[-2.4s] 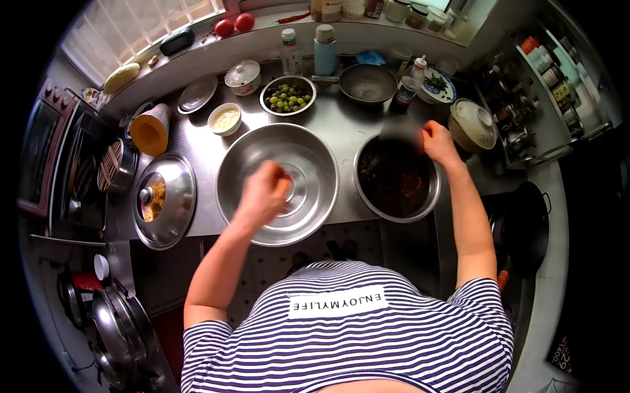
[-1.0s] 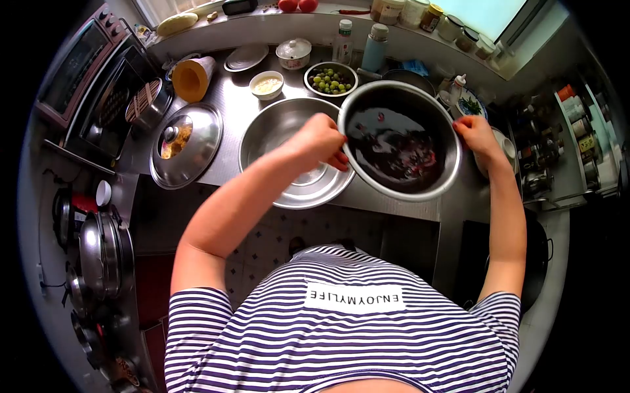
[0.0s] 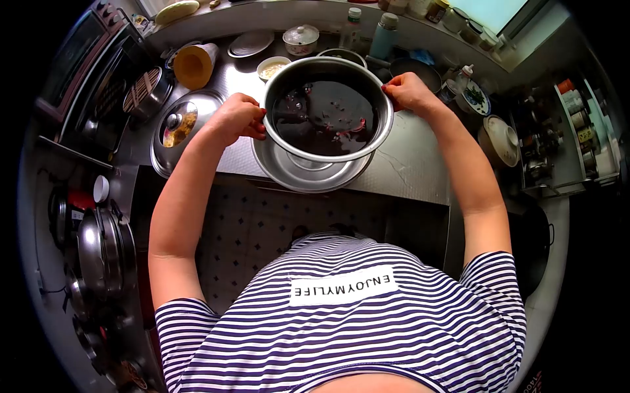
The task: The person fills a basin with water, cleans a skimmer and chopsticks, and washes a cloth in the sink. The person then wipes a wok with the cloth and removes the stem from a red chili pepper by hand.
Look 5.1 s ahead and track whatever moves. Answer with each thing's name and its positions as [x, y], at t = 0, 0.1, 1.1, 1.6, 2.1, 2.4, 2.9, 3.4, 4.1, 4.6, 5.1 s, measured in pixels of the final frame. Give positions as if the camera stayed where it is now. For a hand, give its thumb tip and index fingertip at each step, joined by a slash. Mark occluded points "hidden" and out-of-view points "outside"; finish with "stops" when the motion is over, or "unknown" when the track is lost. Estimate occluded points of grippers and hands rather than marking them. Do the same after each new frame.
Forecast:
steel basin of dark liquid: [327, 109] [330, 105] [379, 74] [431, 110] [453, 148] [448, 155] [448, 153] [474, 137] [429, 105] [323, 111] [310, 128]
left hand: [264, 111]/[265, 115] [265, 105]/[266, 109] [311, 53]/[309, 58] [392, 88]/[388, 94] [427, 134]/[424, 139] [420, 144]/[418, 149] [418, 143]/[419, 148] [447, 121]/[448, 127] [387, 88]/[389, 92] [269, 112]/[270, 122] [262, 138]/[263, 145]
right hand: [382, 86]/[383, 94] [386, 82]/[388, 90] [438, 63]/[438, 68] [476, 107]/[476, 113] [487, 147]/[485, 150] [480, 154]/[479, 157] [478, 151]/[478, 155] [507, 136]/[506, 139] [475, 96]/[474, 102] [372, 87]/[375, 94] [355, 100]/[359, 106]

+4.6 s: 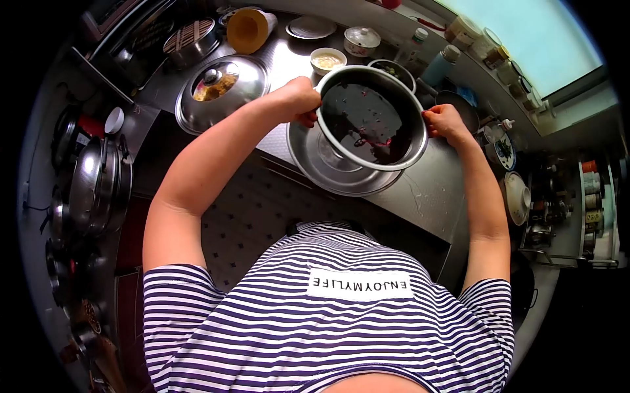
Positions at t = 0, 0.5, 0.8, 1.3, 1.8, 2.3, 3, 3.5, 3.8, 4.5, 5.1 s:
steel basin of dark liquid: [371, 118] [351, 130] stops
left hand: [323, 100]/[320, 110] [303, 123]/[301, 131] [306, 125]/[304, 132] [302, 128]/[301, 135] [303, 129]/[300, 137] [299, 129]/[297, 135] [222, 203]/[226, 211] [227, 310]/[230, 312] [198, 274]/[201, 278] [189, 319]/[191, 320] [193, 332]/[195, 331]
right hand: [423, 112]/[423, 118] [401, 118]/[402, 124] [402, 121]/[404, 125] [399, 120]/[401, 125] [399, 121]/[401, 126] [402, 122]/[403, 128] [431, 133]/[430, 141] [426, 196]/[424, 205] [352, 266]/[352, 270] [262, 249]/[266, 254] [266, 244]/[273, 241]

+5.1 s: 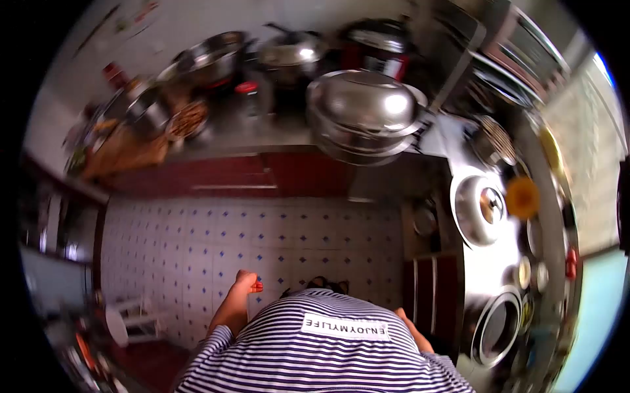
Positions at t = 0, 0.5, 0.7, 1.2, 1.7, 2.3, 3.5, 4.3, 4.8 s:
wire skimmer with yellow handle: hidden [122, 119] [122, 119] [122, 119] [122, 119] [122, 119] [100, 115] [71, 261] [127, 392]
pair of black chopsticks: hidden [131, 116] [131, 116] [131, 116] [131, 116] [131, 112] [156, 70] [77, 177] [81, 333]
left hand: [256, 277]/[256, 277] [227, 311]/[224, 314] [203, 314]/[197, 315] [171, 298]/[172, 300] [148, 267]/[148, 270] [88, 135]/[88, 130] [77, 140]/[76, 134] [77, 278]/[77, 279] [115, 378]/[116, 376]
right hand: [390, 312]/[392, 314] [352, 275]/[356, 269] [306, 261]/[309, 258] [175, 144]/[172, 151] [138, 107]/[141, 128] [131, 106]/[133, 103] [148, 63]/[150, 64] [66, 181]/[70, 179] [71, 334]/[73, 336]

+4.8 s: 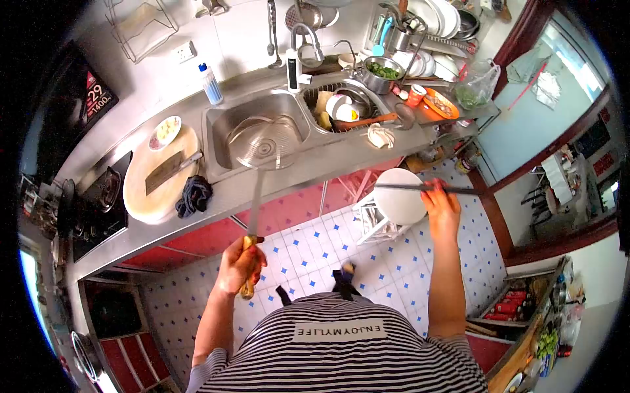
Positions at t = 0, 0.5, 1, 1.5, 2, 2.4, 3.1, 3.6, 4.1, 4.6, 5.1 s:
wire skimmer with yellow handle: [258, 192] [248, 148] [257, 131] [265, 131] [240, 139] [231, 136] [244, 146] [240, 151] [247, 145] [239, 147] [235, 155]
pair of black chopsticks: [428, 189] [397, 102] [416, 132] [458, 250] [374, 150] [278, 129] [262, 118] stops
curved steel faucet: [303, 39] [303, 39] [303, 39] [303, 39] [303, 39] [303, 39] [279, 41] stops
left hand: [253, 246]/[261, 242] [259, 168]/[262, 168] [253, 139]/[255, 141] [261, 146]/[266, 147] [235, 154]/[235, 156] [218, 148]/[220, 150] [240, 143]/[240, 146] [234, 144]/[234, 149] [240, 136]/[238, 140] [234, 139]/[232, 143] [226, 152]/[221, 151]
right hand: [440, 187]/[437, 181] [406, 94]/[402, 93] [431, 124]/[421, 122] [470, 255]/[467, 253] [376, 143]/[374, 143] [277, 123]/[271, 117] [276, 53]/[275, 50] [282, 116]/[280, 119] [240, 121]/[240, 123] [247, 114]/[243, 118] [279, 121]/[280, 124]

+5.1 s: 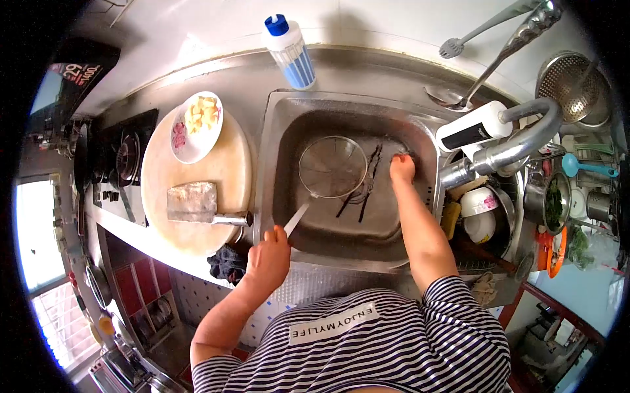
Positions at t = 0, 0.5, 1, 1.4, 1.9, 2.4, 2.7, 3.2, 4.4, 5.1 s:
wire skimmer with yellow handle: [305, 206] [317, 208] [325, 209] [307, 194] [315, 205] [309, 219] [312, 216] [298, 205] [314, 234] [314, 264]
pair of black chopsticks: [365, 184] [365, 184] [365, 184] [365, 184] [365, 184] [365, 184] [365, 184] [373, 181] [402, 202] [316, 316]
left hand: [288, 246]/[281, 237] [300, 242]/[293, 224] [300, 243]/[298, 223] [284, 237]/[282, 213] [290, 239]/[287, 229] [286, 246]/[281, 242] [291, 242]/[286, 238] [280, 244]/[274, 226] [281, 277]/[301, 273] [299, 304]/[307, 300]
right hand: [393, 151]/[391, 155] [345, 184]/[342, 171] [356, 178]/[352, 165] [392, 164]/[394, 161] [362, 200]/[351, 188] [348, 157]/[346, 160] [329, 173]/[330, 169] [372, 182]/[387, 174] [400, 203]/[406, 206] [324, 252]/[329, 261]

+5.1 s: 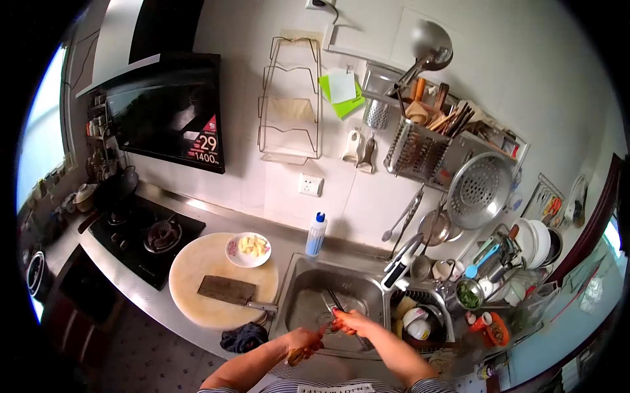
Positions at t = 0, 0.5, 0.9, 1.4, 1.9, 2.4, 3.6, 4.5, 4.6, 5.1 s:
wire skimmer with yellow handle: [323, 330] [320, 297] [418, 41] [398, 45] [392, 49] [393, 66] hidden hidden hidden hidden
pair of black chopsticks: [344, 316] [313, 282] [461, 52] [425, 39] [425, 120] [392, 289] hidden hidden hidden hidden
beige cloth: [440, 364] [440, 364] [440, 364] [440, 364] [440, 364] [440, 364] [440, 364] [440, 364] [437, 362] [387, 335]
left hand: [322, 336]/[323, 342] [304, 316]/[318, 326] [292, 286]/[306, 293] [280, 289]/[287, 290] [287, 302]/[295, 308] [301, 327]/[306, 332] [384, 331]/[383, 336] [370, 346]/[371, 347] [357, 348]/[356, 348] [311, 334]/[313, 332]
right hand: [335, 311]/[334, 323] [316, 290]/[318, 296] [418, 25]/[420, 39] [394, 47]/[401, 46] [377, 43]/[379, 47] [356, 283]/[356, 296] [490, 302]/[491, 304] [461, 347]/[459, 343] [448, 360]/[449, 350] [403, 327]/[399, 325]

